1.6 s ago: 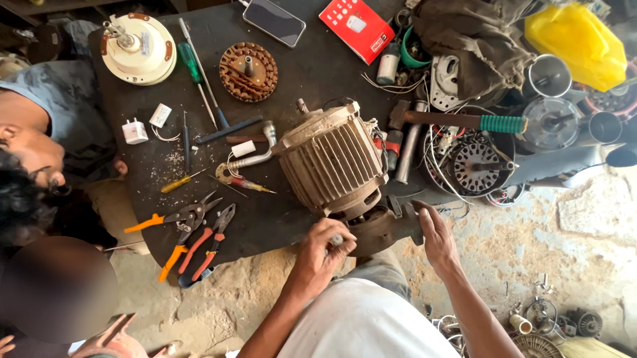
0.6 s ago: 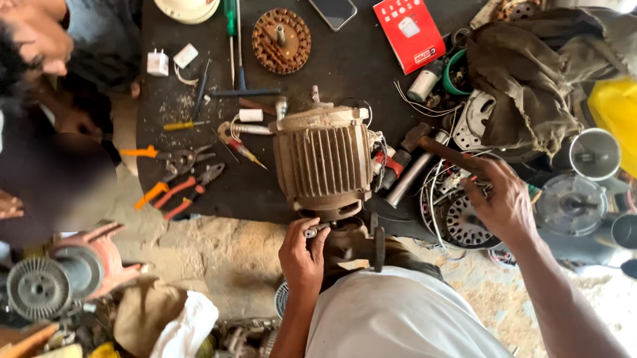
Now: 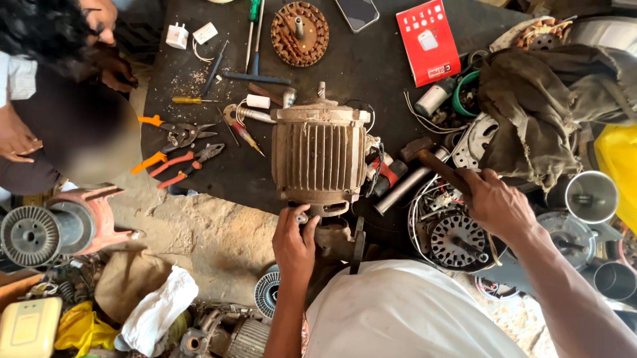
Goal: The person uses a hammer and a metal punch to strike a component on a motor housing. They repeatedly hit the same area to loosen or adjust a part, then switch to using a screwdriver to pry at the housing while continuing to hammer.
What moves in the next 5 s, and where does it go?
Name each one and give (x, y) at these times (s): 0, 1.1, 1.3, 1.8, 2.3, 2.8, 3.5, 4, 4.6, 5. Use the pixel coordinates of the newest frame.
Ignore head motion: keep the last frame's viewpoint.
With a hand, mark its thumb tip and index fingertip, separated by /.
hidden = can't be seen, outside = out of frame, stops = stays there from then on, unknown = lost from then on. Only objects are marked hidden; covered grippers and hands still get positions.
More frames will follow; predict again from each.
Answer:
hammer with wooden handle and green grip: (454, 179) (435, 188) (436, 184) (429, 182) (425, 189) (409, 225) (390, 226) (377, 231) (382, 226) (392, 226)
left hand: (317, 216)/(306, 207) (306, 217)/(302, 195) (306, 216)/(306, 193) (303, 214)/(296, 193) (323, 222)/(315, 199) (319, 225)/(314, 198) (320, 222)/(313, 198) (320, 227)/(310, 209) (321, 220)/(310, 202) (322, 223)/(305, 191)
right hand: (469, 196)/(464, 171) (437, 213)/(441, 174) (440, 213)/(444, 174) (435, 212)/(438, 169) (430, 221)/(430, 173) (427, 253)/(413, 208) (410, 255)/(391, 207) (402, 251)/(371, 208) (417, 258)/(390, 214) (414, 253)/(387, 205)

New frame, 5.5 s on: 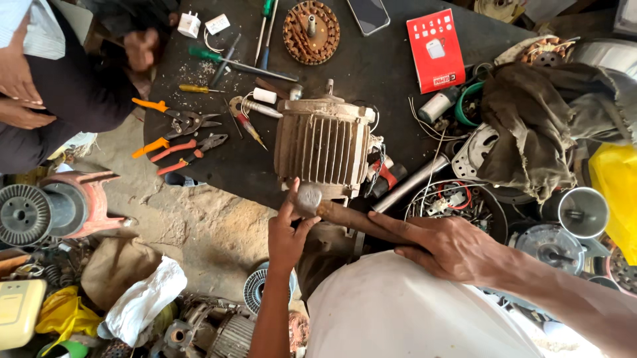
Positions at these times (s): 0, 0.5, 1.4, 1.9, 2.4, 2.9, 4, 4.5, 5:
hammer with wooden handle and green grip: (378, 228) (442, 189) (374, 222) (380, 227) (402, 215) (395, 233) (410, 238) (416, 244) (436, 214)
metal punch: (318, 212) (321, 211) hidden hidden (312, 206) hidden (330, 227) (336, 229) (302, 211)
left hand: (319, 217)/(295, 178) (328, 219)/(304, 181) (318, 218)/(296, 180) (318, 216)/(289, 178) (317, 212)/(288, 177) (334, 223)/(311, 179) (336, 237)/(318, 189) (339, 231)/(312, 191) (308, 216)/(294, 191)
right hand: (400, 254)/(372, 206) (418, 250)/(396, 198) (389, 248)/(363, 196) (401, 257)/(379, 205) (415, 241)/(400, 188) (412, 257)/(397, 208) (418, 253)/(419, 230) (424, 255)/(417, 229) (435, 234)/(451, 216)

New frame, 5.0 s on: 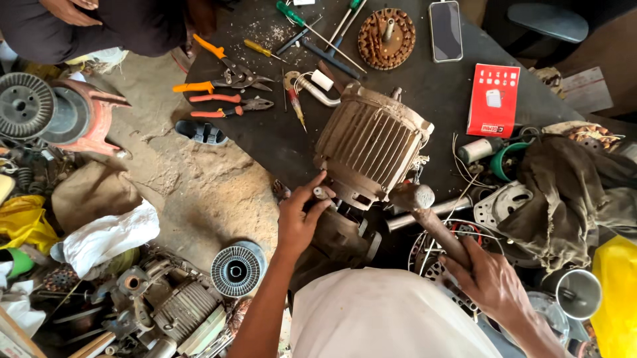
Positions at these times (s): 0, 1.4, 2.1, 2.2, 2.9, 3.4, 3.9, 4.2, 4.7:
hammer with wooden handle and green grip: (448, 241) (411, 223) (438, 220) (439, 222) (443, 184) (438, 219) (423, 223) (405, 216) (388, 205)
metal punch: (323, 195) (334, 206) (332, 199) (331, 200) (333, 200) (327, 198) (327, 197) (324, 197) (331, 200)
left hand: (327, 201)/(324, 173) (337, 213)/(330, 203) (336, 206)/(339, 188) (337, 208)/(340, 190) (335, 209)/(338, 193) (332, 201)/(333, 187) (332, 203)/(333, 186) (331, 201)/(329, 182) (331, 199)/(329, 191)
right hand: (442, 259)/(461, 247) (417, 246)/(429, 225) (438, 249)/(447, 233) (442, 246)/(452, 240) (422, 222)/(426, 181) (438, 242)/(454, 233) (427, 246)/(443, 239) (412, 239)/(423, 218) (397, 224)/(407, 207)

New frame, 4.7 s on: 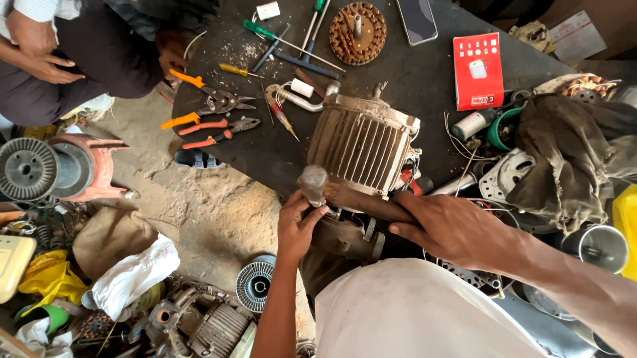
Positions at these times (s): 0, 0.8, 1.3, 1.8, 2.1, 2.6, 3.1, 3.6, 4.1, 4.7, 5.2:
hammer with wooden handle and green grip: (383, 210) (366, 195) (396, 192) (369, 208) (410, 181) (427, 208) (495, 212) (472, 204) (462, 202) (480, 216) (480, 216)
metal punch: (327, 210) (314, 204) (320, 205) (319, 204) (318, 205) (321, 209) (293, 211) (274, 216) (259, 139) (302, 145) (302, 145)
left hand: (327, 209)/(324, 200) (326, 208)/(323, 199) (327, 207)/(325, 192) (328, 207)/(322, 201) (324, 204)/(322, 198) (330, 209)/(328, 196) (268, 197)/(271, 191) (269, 204)/(262, 194) (266, 144)/(258, 131) (292, 74)/(285, 43) (321, 37)/(319, 12)
right hand: (395, 229)/(403, 208) (374, 219)/(389, 196) (406, 210)/(414, 187) (382, 226)/(387, 206) (418, 200)/(435, 189) (433, 224)/(450, 213) (504, 231)/(521, 214) (490, 217)/(493, 200) (458, 233)/(467, 221) (442, 253)/(455, 238) (429, 352)/(442, 345)

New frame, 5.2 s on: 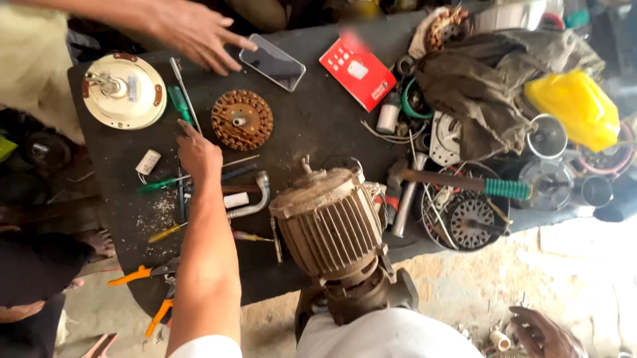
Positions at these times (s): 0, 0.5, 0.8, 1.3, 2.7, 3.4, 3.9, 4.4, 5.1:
hammer with wooden handle and green grip: (456, 182) (456, 182) (456, 182) (456, 182) (456, 182) (439, 179) (467, 176) (481, 228) (494, 200)
large green-handled screwdriver: (185, 117) (188, 128) (186, 173) (418, 333) (461, 316) (434, 305) (419, 305) (418, 299) (421, 295)
left hand: (205, 144)/(185, 127) (197, 151)/(169, 130) (204, 204)/(167, 172) (398, 324)/(370, 296) (454, 304)/(437, 290) (443, 293)/(433, 284) (424, 290)/(416, 286) (432, 281)/(414, 280) (426, 285)/(422, 278)
right hand: (510, 321)/(511, 305) (490, 282)/(488, 264) (435, 255)/(432, 224) (459, 347)/(439, 320) (495, 307)/(474, 322) (462, 224)/(448, 199) (492, 230)/(490, 216) (517, 289)/(503, 257) (523, 259)/(515, 231)

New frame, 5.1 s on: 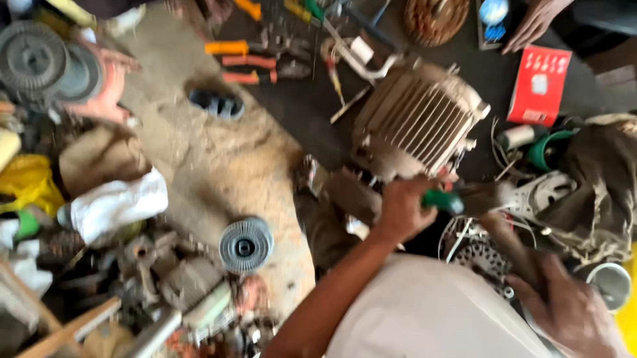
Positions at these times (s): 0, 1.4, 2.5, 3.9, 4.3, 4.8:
hammer with wooden handle and green grip: (523, 261) (519, 250) (524, 252) (522, 248) (518, 251) (553, 238)
large green-handled screwdriver: (428, 199) (438, 191) (442, 197) (436, 194) (432, 192) (423, 189)
left hand: (436, 202)/(451, 181) (458, 188)/(458, 162) (457, 187)/(464, 166) (455, 191)/(458, 166) (451, 186)/(457, 163) (443, 186)/(448, 165)
right hand: (516, 284)/(535, 261) (515, 268)/(529, 248) (518, 265)/(533, 269) (515, 261)/(528, 258) (510, 267)/(525, 251) (534, 266)/(550, 250)

